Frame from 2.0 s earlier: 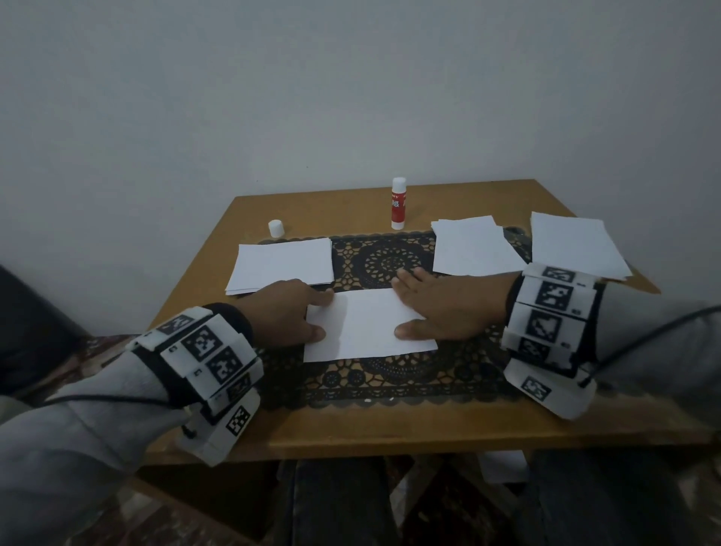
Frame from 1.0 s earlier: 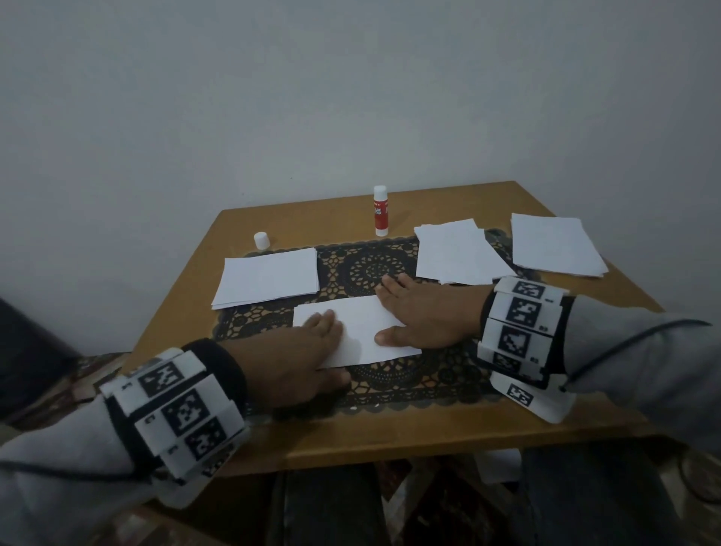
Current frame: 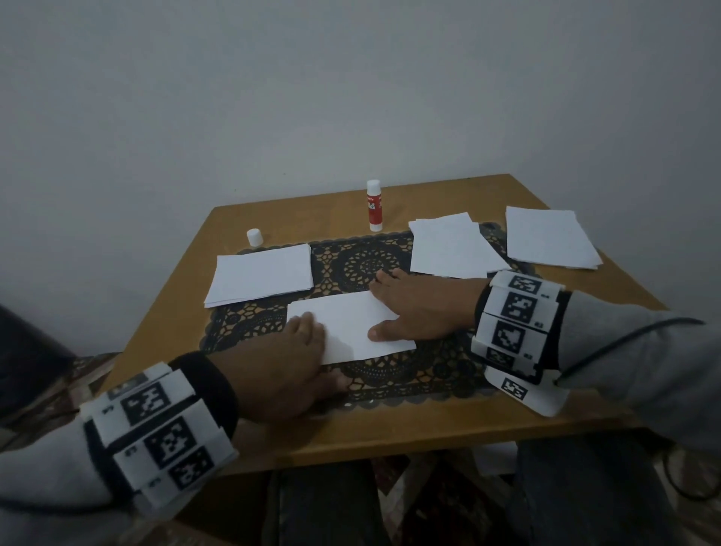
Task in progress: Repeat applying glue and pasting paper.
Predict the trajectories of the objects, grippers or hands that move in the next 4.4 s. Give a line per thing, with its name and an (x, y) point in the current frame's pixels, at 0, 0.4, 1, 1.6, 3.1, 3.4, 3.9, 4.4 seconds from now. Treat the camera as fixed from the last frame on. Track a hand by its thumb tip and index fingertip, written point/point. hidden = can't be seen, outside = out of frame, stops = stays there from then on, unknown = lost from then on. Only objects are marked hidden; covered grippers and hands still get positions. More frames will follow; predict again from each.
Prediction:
glued white paper sheet: (349, 326) (349, 326) (347, 328) (347, 329) (256, 272) stops
left hand: (345, 381)/(328, 322) (351, 379)/(318, 375) (328, 352)/(328, 290) (327, 340)/(321, 290) (225, 286)/(225, 278) (225, 277)/(226, 272) (394, 265)/(401, 247) (428, 271)/(442, 256)
right hand: (370, 331)/(374, 283) (369, 328)/(376, 293) (370, 324)/(374, 292) (372, 323)/(369, 290) (301, 261)/(308, 253) (332, 233)/(341, 239) (457, 220)/(469, 226) (459, 221)/(465, 227)

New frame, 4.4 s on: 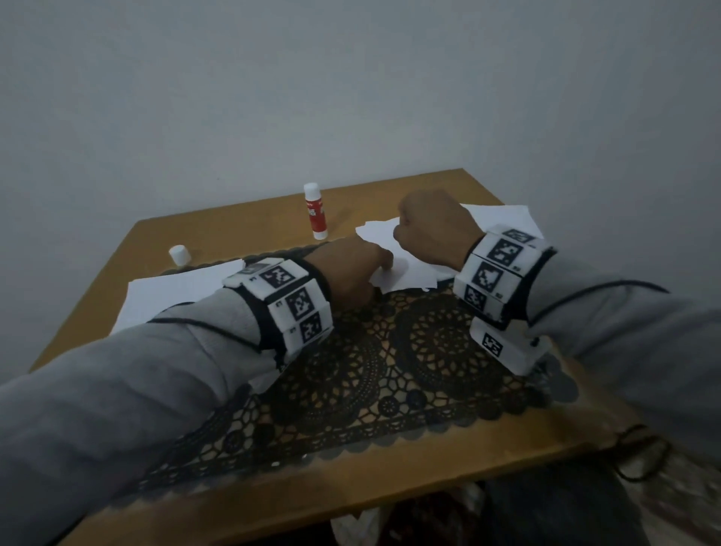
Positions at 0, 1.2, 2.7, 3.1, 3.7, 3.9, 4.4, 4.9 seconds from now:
white paper sheet: (402, 261) (305, 361) (314, 358) stops
red and white glue stick: (315, 212) (315, 212) (277, 279) (263, 288) (239, 301) (235, 307) (249, 305) (320, 289)
left hand: (375, 284)/(391, 265) (228, 336)/(246, 348) (266, 430)/(293, 371) (266, 433)/(292, 372) (268, 436)/(292, 372) (266, 437)/(291, 372) (266, 435)/(292, 371) (279, 419)/(295, 376)
right hand: (406, 226)/(412, 232) (332, 220)/(348, 211) (255, 265)/(273, 253) (235, 280)/(262, 262) (221, 293)/(236, 273) (214, 300)/(232, 282) (228, 312)/(233, 287) (302, 291)/(307, 269)

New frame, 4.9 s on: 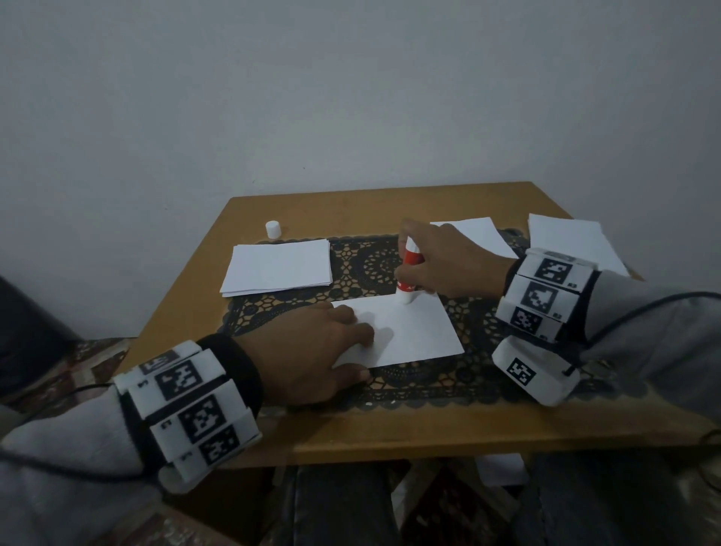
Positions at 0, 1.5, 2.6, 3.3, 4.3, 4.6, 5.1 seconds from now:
white paper sheet: (394, 330) (394, 330) (390, 332) (380, 324) (376, 338) stops
red and white glue stick: (409, 269) (445, 297) (476, 281) (474, 279) (408, 271) (412, 295) (423, 339)
left hand: (375, 369)/(383, 339) (375, 346)/(417, 303) (415, 338)/(400, 293) (383, 298)/(405, 261) (376, 335)/(373, 306) (376, 322)/(378, 296) (369, 302)/(394, 306)
right hand: (392, 268)/(398, 250) (421, 302)/(427, 277) (453, 270)/(465, 264) (452, 270)/(466, 263) (393, 268)/(400, 255) (393, 295)/(404, 283) (399, 337)/(406, 324)

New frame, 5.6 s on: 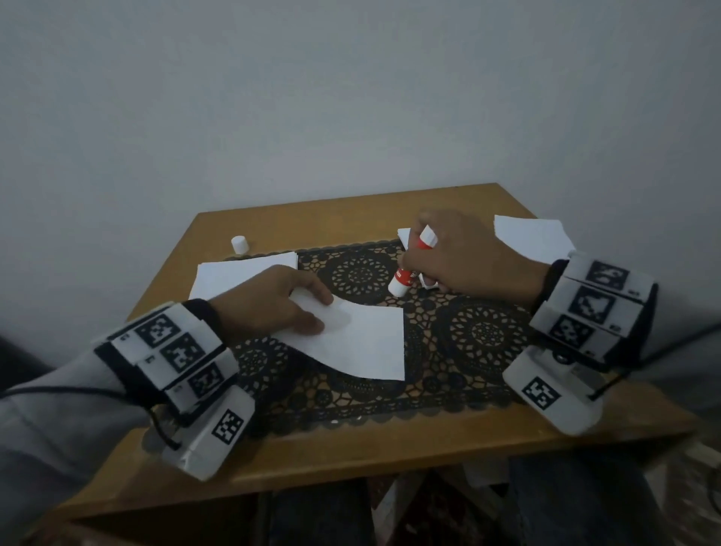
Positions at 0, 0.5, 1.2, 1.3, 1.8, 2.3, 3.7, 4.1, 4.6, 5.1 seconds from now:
white paper sheet: (342, 334) (342, 354) stops
red and white glue stick: (412, 262) (397, 292) (413, 332) (418, 311) (365, 210) (360, 217) (366, 215) stops
white paper sheet: (534, 238) (534, 238) (534, 238) (534, 238) (534, 238) (534, 238) (534, 238) (503, 244) (507, 249) (496, 235)
left hand: (324, 324)/(335, 303) (332, 345)/(340, 323) (337, 355)/(341, 322) (337, 355)/(341, 324) (339, 354)/(343, 322) (338, 356)/(343, 320) (306, 320)/(320, 308) (307, 318)/(319, 310) stops
right hand: (397, 251)/(411, 248) (384, 287)/(393, 277) (393, 337)/(406, 325) (410, 317)/(421, 300) (373, 213)/(370, 209) (363, 224)/(369, 209) (520, 266)/(518, 259) (514, 257)/(526, 257) (515, 253)/(538, 254) (509, 210)/(528, 217)

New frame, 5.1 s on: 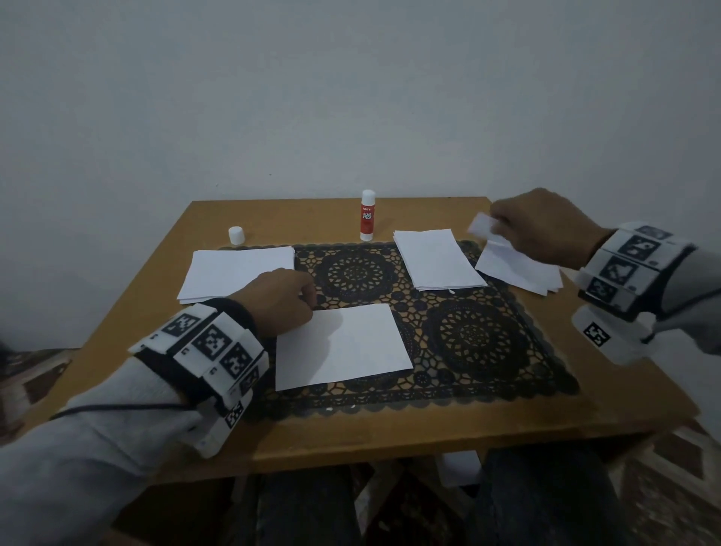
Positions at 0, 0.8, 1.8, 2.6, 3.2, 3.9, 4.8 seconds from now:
white paper sheet: (502, 236) (344, 248) (338, 329) (340, 344) stops
left hand: (306, 306)/(316, 303) (297, 247)/(284, 210) (289, 334)/(263, 341) (292, 348)/(271, 355) (294, 348)/(275, 355) (296, 347)/(274, 353) (307, 356)/(310, 313)
right hand: (500, 222)/(518, 229) (387, 214)/(397, 233) (385, 314)/(403, 319) (385, 319)/(400, 324) (384, 320)/(398, 324) (382, 325)/(400, 323) (344, 405)/(343, 330)

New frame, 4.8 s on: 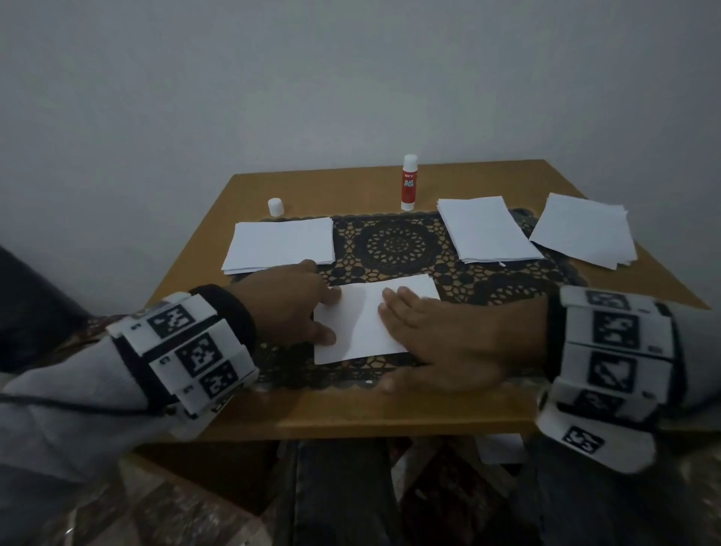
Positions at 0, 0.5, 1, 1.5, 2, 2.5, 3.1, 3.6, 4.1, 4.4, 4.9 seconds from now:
left hand: (346, 329)/(349, 285) (345, 331)/(348, 287) (333, 315)/(345, 285) (318, 290)/(344, 286) (382, 353)/(367, 306) (389, 334)/(377, 284) (381, 370)/(349, 312) (396, 419)/(361, 336) (401, 354)/(377, 288) (371, 342)/(355, 278) (375, 344)/(360, 280)
right hand: (384, 379)/(383, 303) (383, 360)/(389, 288) (349, 413)/(340, 328) (354, 379)/(346, 311) (408, 348)/(390, 277) (408, 349)/(392, 276) (410, 349)/(393, 276) (411, 350)/(394, 275) (411, 350)/(393, 275) (410, 358)/(399, 283) (405, 352)/(408, 288)

